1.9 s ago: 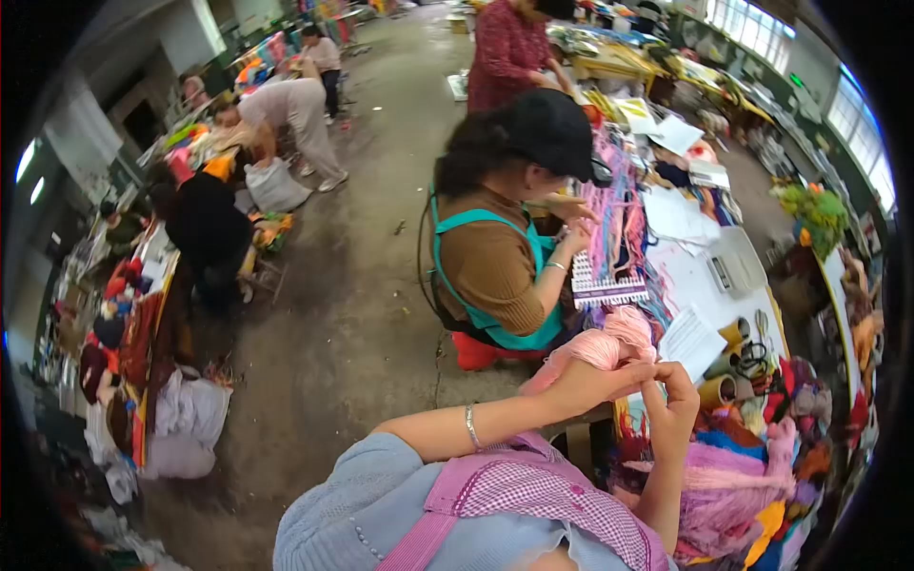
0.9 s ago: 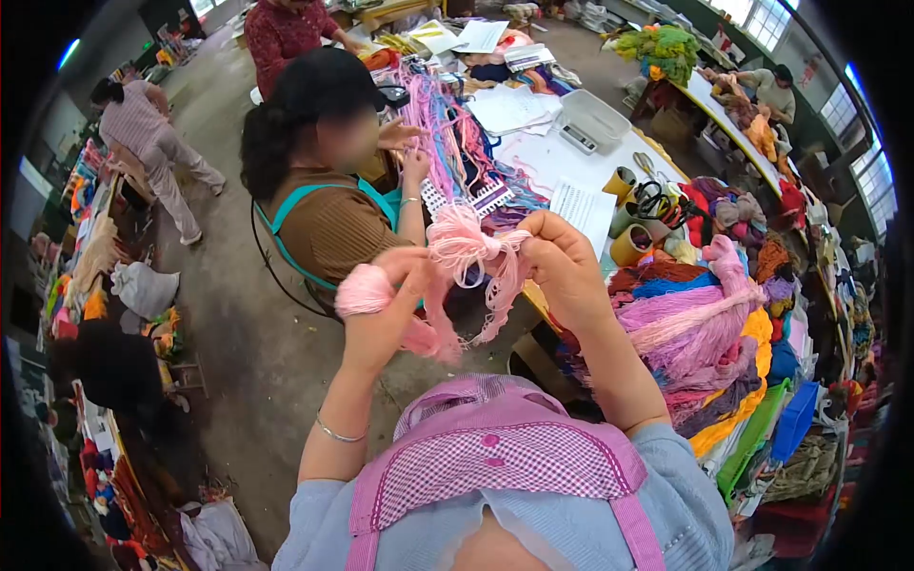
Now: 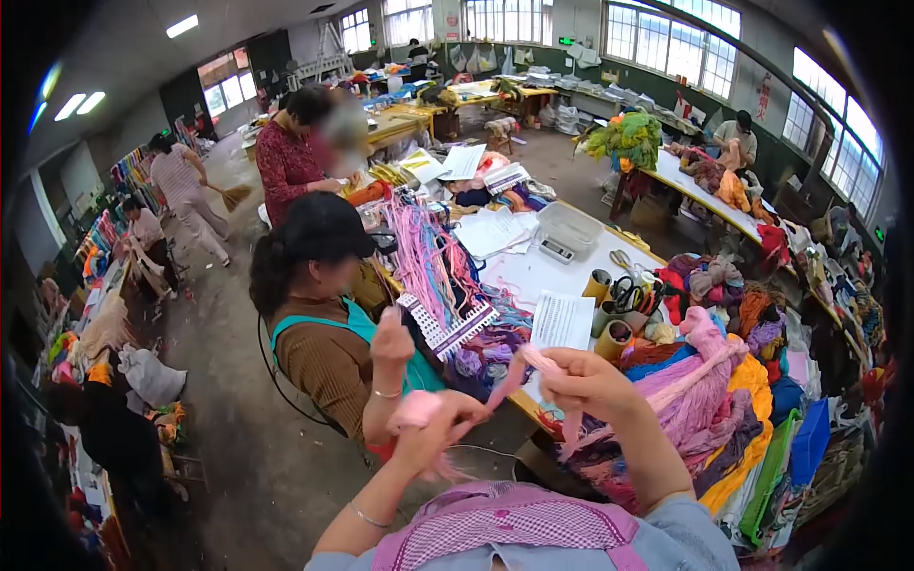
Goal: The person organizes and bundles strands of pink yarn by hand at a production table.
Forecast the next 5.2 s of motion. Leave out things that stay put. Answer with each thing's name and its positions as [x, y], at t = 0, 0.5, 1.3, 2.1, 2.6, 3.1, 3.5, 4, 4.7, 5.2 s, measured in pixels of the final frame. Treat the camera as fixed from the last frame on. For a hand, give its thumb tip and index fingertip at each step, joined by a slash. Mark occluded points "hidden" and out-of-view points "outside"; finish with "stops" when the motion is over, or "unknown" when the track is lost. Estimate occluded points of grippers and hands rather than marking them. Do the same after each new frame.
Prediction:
light pink yarn bundle: [428, 411] [512, 329] [566, 351] [589, 367] [567, 349] [442, 420] [337, 470] [364, 438] [382, 407] [383, 404]
thin light pink yarn hank: [678, 371] [678, 371] [678, 371] [668, 401] hidden hidden hidden hidden hidden hidden
left hand: [465, 411]/[484, 409] [488, 238]/[531, 231] [533, 261]/[557, 248] [607, 360]/[615, 367] [596, 357]/[591, 366] [470, 405]/[477, 422] [337, 452]/[336, 440] [337, 427]/[334, 373] [222, 400]/[224, 357] [199, 396]/[197, 363]
right hand: [550, 379]/[524, 365] [530, 422]/[516, 410] [651, 388]/[645, 387] [725, 340]/[732, 336] [606, 361]/[606, 344] [526, 351]/[529, 352] [458, 368]/[458, 369] [409, 443]/[383, 409] [497, 391]/[482, 396] [498, 395]/[487, 394]

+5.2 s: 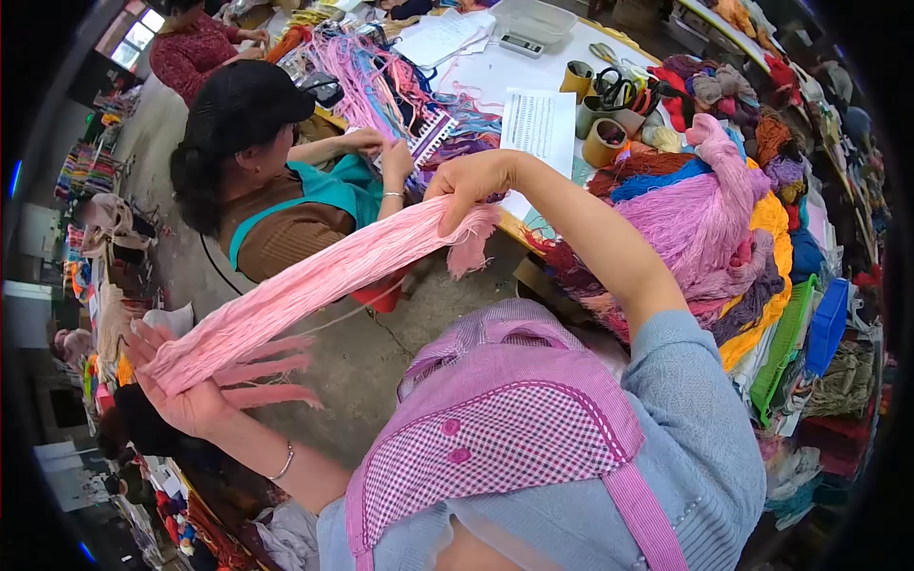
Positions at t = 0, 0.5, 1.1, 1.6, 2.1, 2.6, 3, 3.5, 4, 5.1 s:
light pink yarn bundle: [297, 293] [307, 293] [402, 311] [431, 225] [491, 171] [508, 171] [482, 167] [473, 170] [449, 198] [416, 223]
left hand: [139, 375]/[127, 342] [146, 408]/[136, 390] [330, 266]/[347, 263] [395, 205]/[450, 176] [519, 143]/[534, 141] [489, 132]/[537, 143] [519, 166]/[532, 169] [496, 160]/[525, 164] [486, 185]/[498, 179] [460, 205]/[476, 185]
right hand: [446, 236]/[434, 235] [454, 224]/[446, 220] [402, 300]/[398, 293] [441, 257]/[447, 282] [513, 203]/[509, 218] [532, 182]/[528, 184] [540, 174]/[535, 180] [534, 175]/[529, 181] [517, 205]/[513, 206] [480, 218]/[471, 215]

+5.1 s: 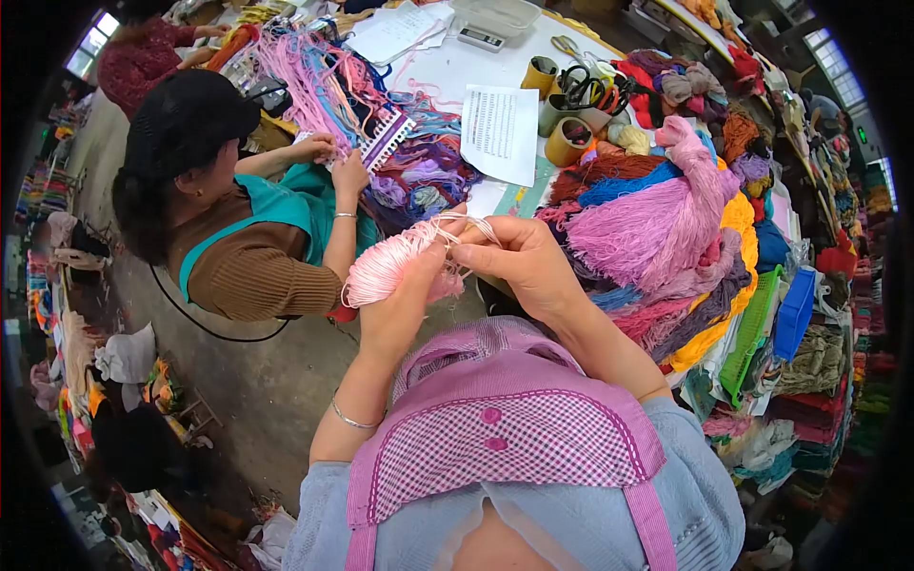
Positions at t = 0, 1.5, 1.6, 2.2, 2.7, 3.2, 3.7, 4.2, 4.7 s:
light pink yarn bundle: [391, 267] [367, 274] [355, 298] [332, 383] [347, 422] [344, 325] [345, 304] [349, 267] [324, 272]
light pink yarn strands: hidden hidden [438, 252] [466, 65] [464, 55] [462, 45] [431, 64] [413, 71] [399, 83]
left hand: [441, 246]/[455, 219] [390, 244]/[415, 242] [322, 284]/[327, 318] [283, 463]/[290, 464] [297, 406]/[309, 421] [300, 375]/[311, 372] [314, 312]/[332, 304] [294, 265]/[329, 235] [331, 248]/[363, 221]
right hand: [463, 258]/[451, 253] [460, 231]/[444, 243] [480, 235]/[474, 247] outside outside outside [396, 111]/[396, 109] [374, 165]/[376, 166] [387, 239]/[381, 247]

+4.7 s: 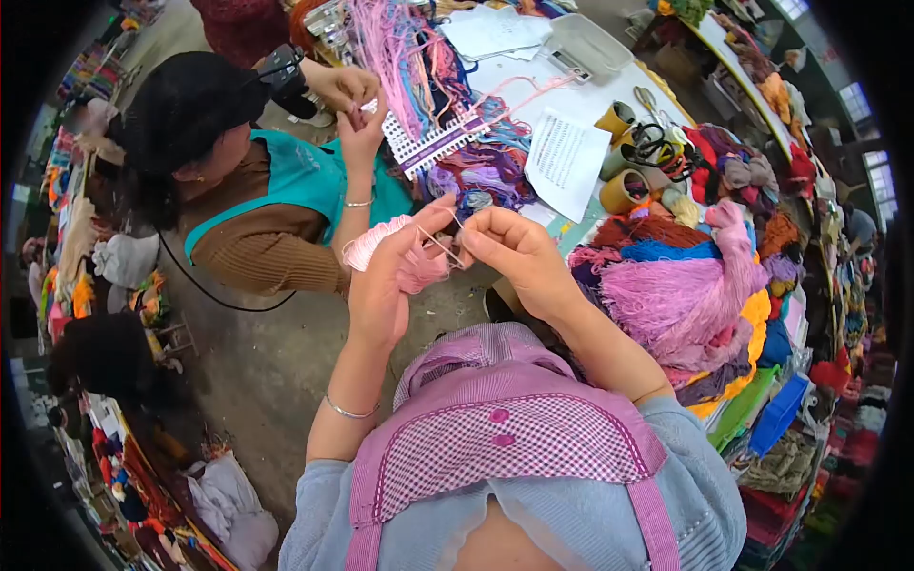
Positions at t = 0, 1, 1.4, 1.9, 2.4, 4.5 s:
light pink yarn bundle: [393, 250] [415, 251] [417, 246] [433, 261] [432, 263] [332, 414]
left hand: [410, 229]/[445, 213] [461, 243]/[476, 227] [459, 238]/[474, 222] [443, 223]/[469, 213] [434, 221]/[472, 211] [312, 401]/[313, 407]
right hand: [467, 239]/[457, 244] [496, 255]/[492, 252] [498, 249]/[492, 246] [517, 225]/[502, 232] [509, 219]/[498, 229] outside

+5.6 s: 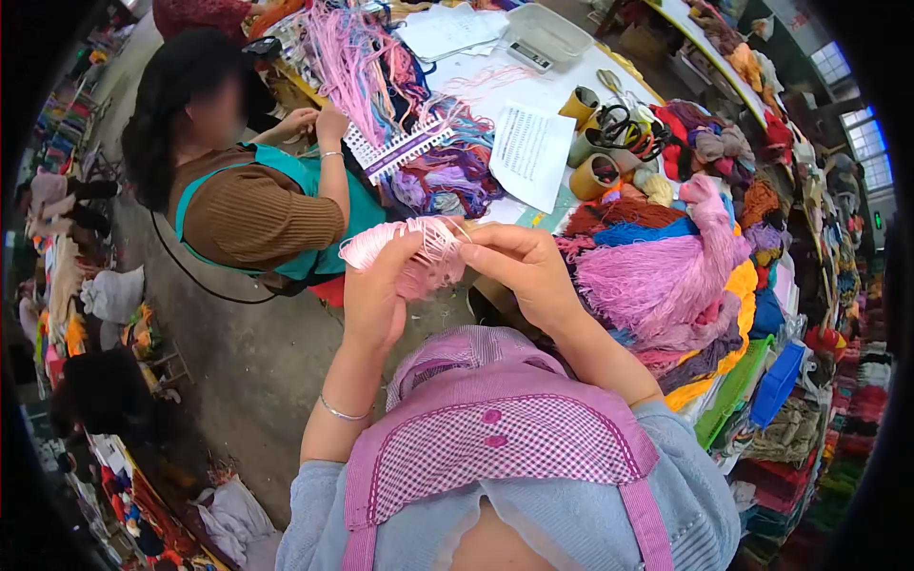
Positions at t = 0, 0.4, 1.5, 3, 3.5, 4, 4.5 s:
light pink yarn bundle: [397, 248] [402, 264] [388, 253] [389, 236] [346, 312] [346, 316] [345, 322]
light pink yarn strands: hidden hidden hidden hidden [520, 110] [493, 111] [471, 112]
left hand: [418, 234]/[442, 220] [430, 247]/[443, 229] [424, 242]/[432, 224] [414, 221]/[428, 208] [285, 350]/[284, 365] unknown
right hand: [469, 256]/[456, 249] [475, 263]/[461, 255] [447, 248]/[441, 248] [439, 225]/[431, 227] [558, 42]/[561, 43] unknown

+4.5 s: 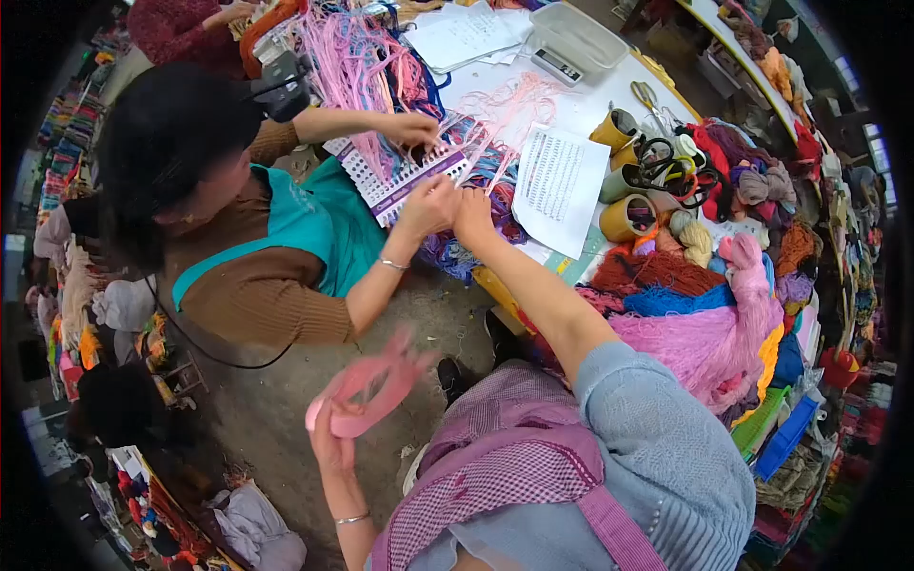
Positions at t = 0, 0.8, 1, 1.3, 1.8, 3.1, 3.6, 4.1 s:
light pink yarn bundle: [357, 400] [427, 441] [424, 444] [421, 441] [441, 444] [390, 410] [366, 373] [323, 450]
left hand: [326, 403]/[329, 392] [458, 436]/[485, 411] [466, 443]/[491, 421] [466, 442]/[485, 417] [398, 429]/[474, 392] [403, 400]/[432, 383] [283, 423]/[285, 440] [298, 441]/[303, 445]
right hand: [459, 209]/[458, 203] [508, 446]/[490, 434] [496, 445]/[482, 433] [493, 440]/[483, 431] [524, 411]/[510, 407] [453, 409]/[442, 398] [588, 69]/[593, 74] outside

